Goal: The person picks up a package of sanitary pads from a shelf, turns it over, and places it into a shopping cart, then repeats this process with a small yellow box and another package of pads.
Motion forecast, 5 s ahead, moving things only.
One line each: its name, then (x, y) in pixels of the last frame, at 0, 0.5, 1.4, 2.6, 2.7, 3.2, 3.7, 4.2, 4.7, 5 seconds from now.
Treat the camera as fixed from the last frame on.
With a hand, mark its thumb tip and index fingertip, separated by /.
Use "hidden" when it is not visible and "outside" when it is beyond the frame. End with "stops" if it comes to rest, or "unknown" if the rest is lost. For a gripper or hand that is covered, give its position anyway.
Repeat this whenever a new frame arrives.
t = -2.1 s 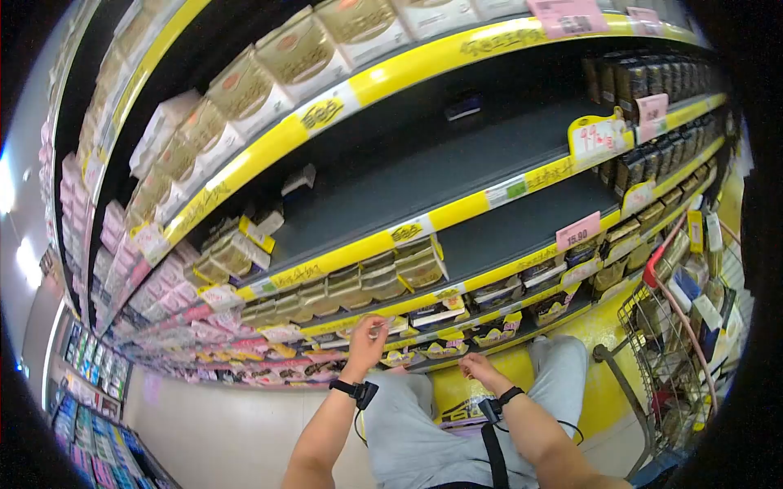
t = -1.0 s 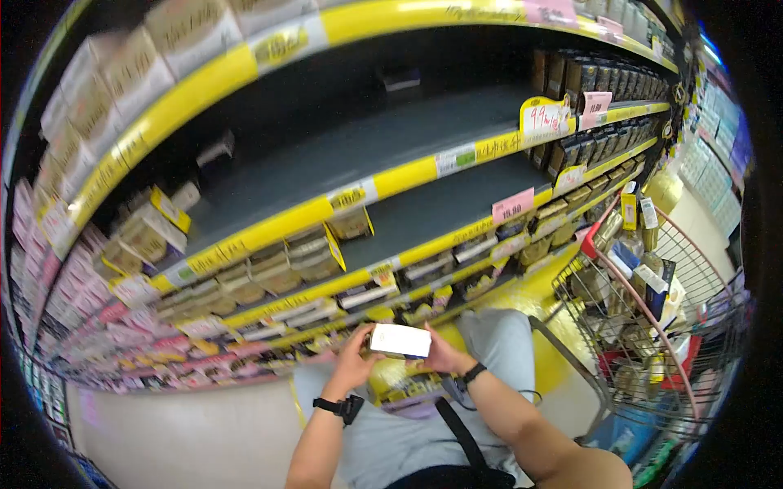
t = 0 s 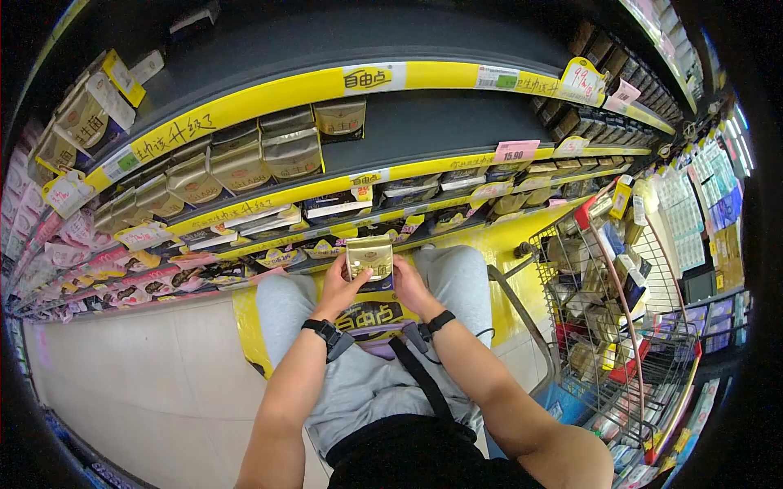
gold and white sanitary pad package: (369, 263) (363, 270) (381, 290) (370, 272) (371, 274) (374, 281) (377, 281) (375, 281) (375, 285) (508, 230)
left hand: (370, 271)/(362, 254) (363, 274)/(355, 266) (382, 302)/(371, 277) (359, 271)/(356, 269) (360, 272)/(358, 268) (359, 274)/(358, 271) (371, 283)/(362, 277) (370, 281)/(361, 280) (362, 274)/(362, 276) (376, 292)/(379, 292)
right hand: (395, 259)/(381, 259) (385, 273)/(378, 275) (383, 283)/(379, 273) (395, 272)/(397, 275) (394, 272)/(394, 275) (388, 279)/(379, 274) (386, 279)/(385, 274) (385, 280)/(384, 276) (390, 294)/(386, 268) (528, 260)/(502, 230)

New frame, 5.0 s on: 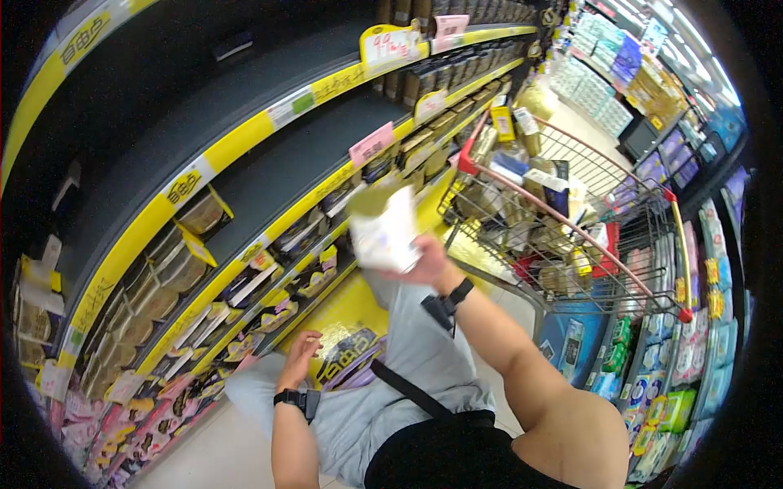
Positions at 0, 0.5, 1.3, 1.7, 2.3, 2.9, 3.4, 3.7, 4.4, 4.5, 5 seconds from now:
gold and white sanitary pad package: (384, 227) (585, 142) hidden hidden hidden hidden hidden hidden hidden hidden hidden
gold sanitary pad package with yellow sides: (206, 213) (206, 213) (206, 213) (237, 204) (312, 332) (311, 340) (315, 344) (316, 342) (317, 334) (324, 323) (318, 321)
left hand: (315, 340)/(319, 337) (329, 342)/(329, 333) (311, 345)/(312, 338) (309, 344)/(308, 336) (330, 347)/(292, 314) (313, 336)/(298, 322) (314, 335)/(300, 321) (313, 333)/(297, 321) (309, 327)/(299, 320) stops
right hand: (417, 243)/(381, 230) (481, 170)/(430, 169) (214, 236)/(196, 190) (238, 220)/(243, 187) (328, 325)/(327, 327) (323, 336)/(322, 333) (322, 328)/(316, 341) (322, 323)/(318, 327) (321, 317)/(321, 320) (321, 316)/(323, 312) (324, 308)/(318, 307)

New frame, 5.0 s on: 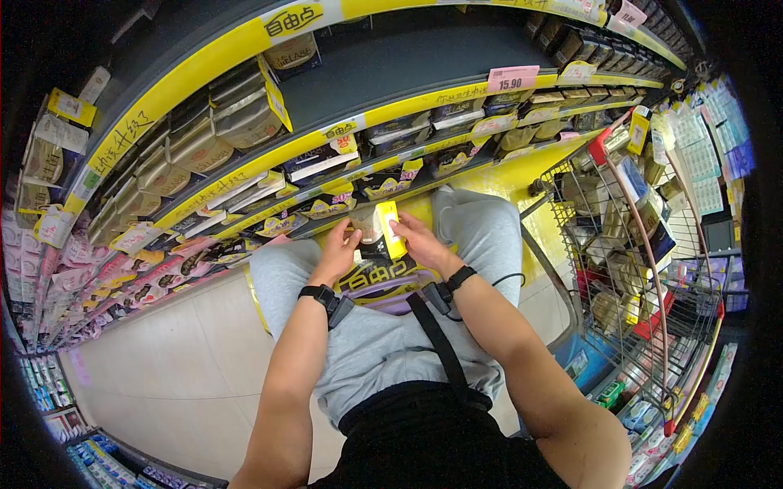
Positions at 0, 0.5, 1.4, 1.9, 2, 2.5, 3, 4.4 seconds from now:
gold sanitary pad package with yellow sides: (378, 232) (380, 240) (375, 234) (373, 242) (374, 242) (376, 243) (376, 244) (379, 208)
left hand: (363, 232)/(360, 220) (373, 240)/(366, 223) (359, 230)/(360, 224) (372, 239)/(371, 228) (372, 239)/(371, 227) (375, 240)/(369, 222) (374, 241)/(363, 217) (380, 207)/(372, 192)
right hand: (393, 222)/(385, 218) (387, 231)/(382, 224) (393, 224)/(392, 226) (386, 232)/(384, 231) (385, 232)/(384, 231) (382, 240)/(380, 232) (379, 244)/(373, 232) (399, 200)/(385, 205)

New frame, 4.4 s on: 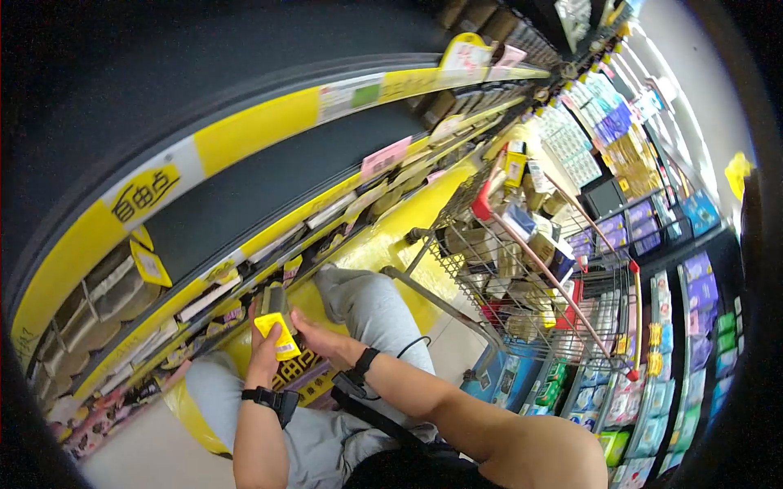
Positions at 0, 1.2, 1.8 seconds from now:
gold sanitary pad package with yellow sides: (276, 324) (625, 270) hidden
left hand: (278, 326)/(263, 308) (266, 342)/(285, 344) (256, 353)/(269, 350)
right hand: (293, 312)/(279, 316) (542, 240)/(523, 246) (291, 266)/(280, 241)

